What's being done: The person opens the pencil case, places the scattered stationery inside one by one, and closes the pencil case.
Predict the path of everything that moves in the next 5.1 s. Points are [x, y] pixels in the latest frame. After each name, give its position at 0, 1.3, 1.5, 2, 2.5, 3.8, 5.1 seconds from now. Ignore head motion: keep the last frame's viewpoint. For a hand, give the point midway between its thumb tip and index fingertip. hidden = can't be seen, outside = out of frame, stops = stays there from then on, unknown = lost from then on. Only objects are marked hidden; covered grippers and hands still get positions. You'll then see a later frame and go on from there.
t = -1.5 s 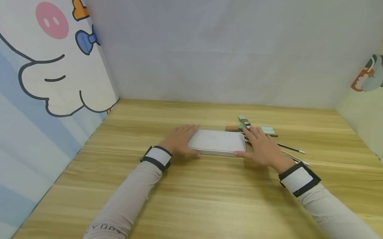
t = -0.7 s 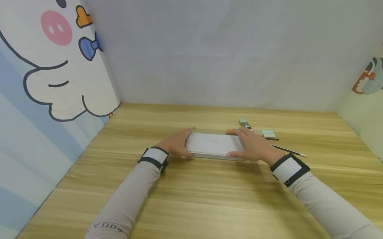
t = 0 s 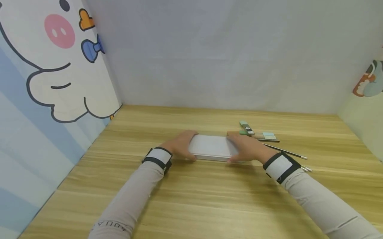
left hand: [194, 144] [195, 144] [194, 144] [195, 144] [196, 145] [200, 134] [203, 119]
right hand: [223, 147] [224, 147] [224, 147] [224, 146] [226, 144] [228, 153] [232, 156]

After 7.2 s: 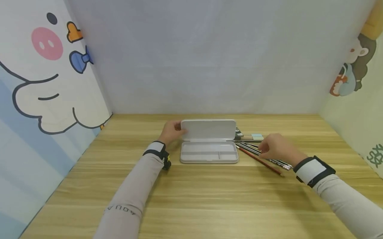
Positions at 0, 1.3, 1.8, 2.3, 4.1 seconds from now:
red pencil: [260, 161] [224, 139] [209, 139] [209, 149] hidden
right hand: [252, 153] [221, 139] [206, 139] [206, 148] unknown

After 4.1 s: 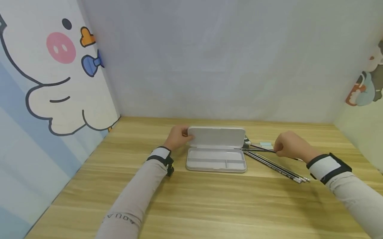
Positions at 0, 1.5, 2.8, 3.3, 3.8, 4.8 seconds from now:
pale yellow pencil: [281, 167] [281, 167] [281, 167] [277, 159] [254, 154] [221, 150]

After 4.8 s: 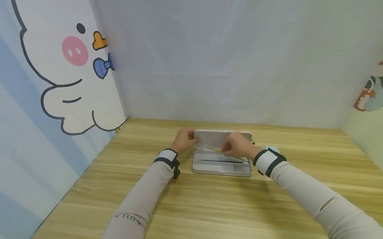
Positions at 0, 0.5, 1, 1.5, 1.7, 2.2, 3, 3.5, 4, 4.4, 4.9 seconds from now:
pale yellow pencil: [226, 154] [222, 161] stops
black pencil: [284, 174] [284, 174] [284, 174] [284, 174] [284, 172] [262, 162] [226, 147] [225, 153] [220, 161] stops
right hand: [220, 151] [220, 157] [245, 155] [272, 165] [273, 167] unknown

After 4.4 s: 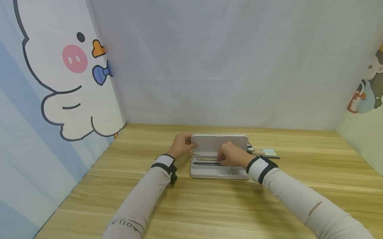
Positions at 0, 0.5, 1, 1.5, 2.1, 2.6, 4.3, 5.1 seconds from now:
black pencil: hidden hidden [277, 174] [269, 163] [232, 147] [222, 149] [219, 162] [219, 162]
black pencil: [275, 174] [275, 174] [275, 174] [275, 174] hidden hidden [272, 166] [225, 146]
right hand: [216, 159] [236, 159] [257, 166] [257, 159] [220, 142] [215, 146] [261, 162] [218, 143]

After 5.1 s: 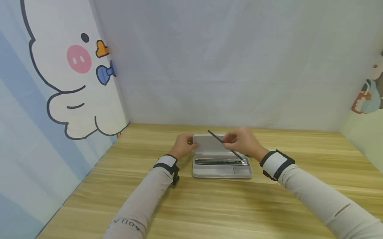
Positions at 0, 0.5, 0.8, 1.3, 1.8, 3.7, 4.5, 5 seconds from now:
black pencil: [227, 146] [224, 156] [221, 160] [221, 160] [221, 160] [221, 160] hidden hidden
black pencil: [257, 156] [257, 156] [257, 156] [257, 156] [258, 157] [273, 142] [223, 157] [219, 160]
right hand: [220, 143] [219, 152] [229, 151] [250, 152] [254, 156] [269, 143] [224, 156] [230, 157]

